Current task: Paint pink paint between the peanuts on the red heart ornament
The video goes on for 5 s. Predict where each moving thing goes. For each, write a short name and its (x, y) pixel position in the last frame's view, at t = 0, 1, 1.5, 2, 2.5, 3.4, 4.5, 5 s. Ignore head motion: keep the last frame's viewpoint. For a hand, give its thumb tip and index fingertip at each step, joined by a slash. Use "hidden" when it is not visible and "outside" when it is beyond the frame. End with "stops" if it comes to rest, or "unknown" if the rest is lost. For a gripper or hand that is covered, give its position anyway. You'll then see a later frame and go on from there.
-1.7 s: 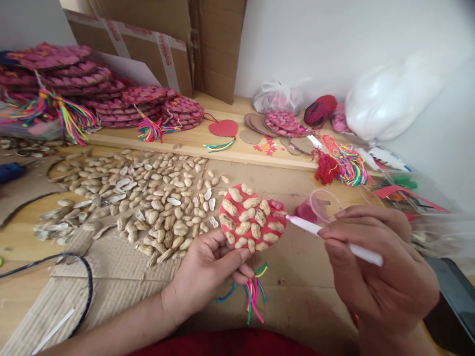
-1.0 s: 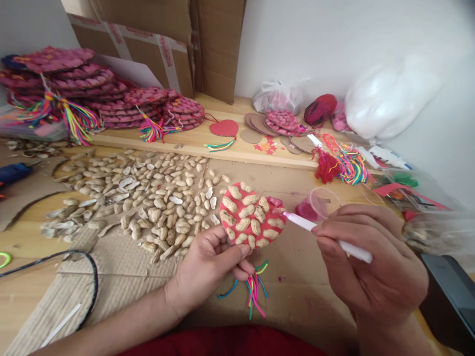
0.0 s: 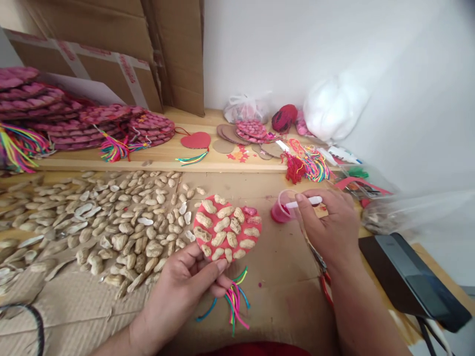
red heart ornament with peanuts and tassel: (226, 229) (230, 232) (232, 232) stops
white paint brush pen: (303, 203) (303, 204) (314, 204) (308, 230) (308, 229) (310, 232) (313, 230) (315, 231)
right hand: (299, 196)/(301, 198) (298, 198)/(300, 200) (309, 198)/(312, 198) (313, 225)/(307, 228) (309, 224)/(306, 227) (310, 228)/(308, 231) (314, 222)/(309, 229) (320, 225)/(318, 231)

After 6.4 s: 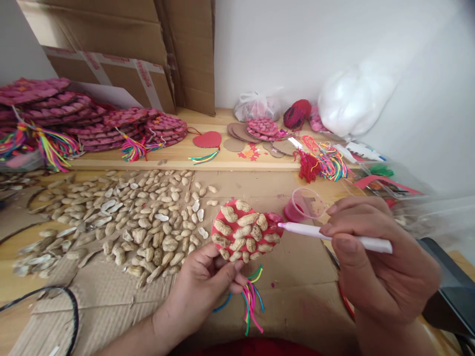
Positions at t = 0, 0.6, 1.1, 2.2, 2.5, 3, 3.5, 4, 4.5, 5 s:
white paint brush pen: (334, 235) (330, 238) (324, 236) (335, 230) (335, 230) (342, 231) (337, 238) (347, 236) (339, 235) (340, 230)
right hand: (335, 229)/(333, 236) (322, 232)/(325, 234) (311, 236)/(321, 229) (319, 227)/(329, 222) (323, 224)/(330, 223) (333, 223)/(338, 227) (328, 231)/(333, 232) (343, 228)/(344, 233) (328, 229)/(332, 231) (332, 225)/(340, 226)

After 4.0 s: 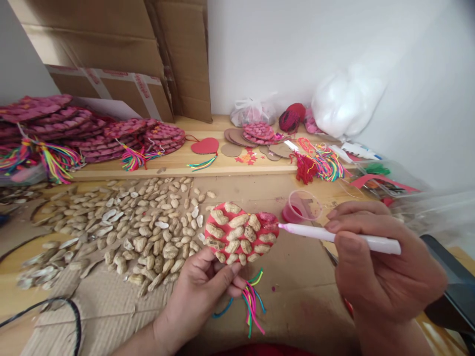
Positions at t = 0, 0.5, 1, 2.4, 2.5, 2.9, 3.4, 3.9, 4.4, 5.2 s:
white paint brush pen: (338, 236) (331, 236) (332, 231) (337, 227) (343, 227) (333, 226) (334, 226) (355, 205) (331, 195) (313, 198)
left hand: (247, 261)/(238, 263) (246, 262)/(239, 263) (245, 261)/(237, 265) (240, 262)/(234, 266) (240, 262)/(234, 266) (242, 265)/(233, 268) (241, 264)/(234, 267) (242, 261)/(237, 262) (247, 269)/(238, 260) (248, 275)/(239, 261)
right hand: (333, 229)/(334, 233) (320, 230)/(324, 233) (325, 226)/(331, 227) (333, 221)/(335, 225) (337, 221)/(338, 225) (331, 222)/(329, 223) (335, 222)/(329, 225) (352, 208)/(355, 202) (328, 205)/(322, 191) (307, 215)/(300, 202)

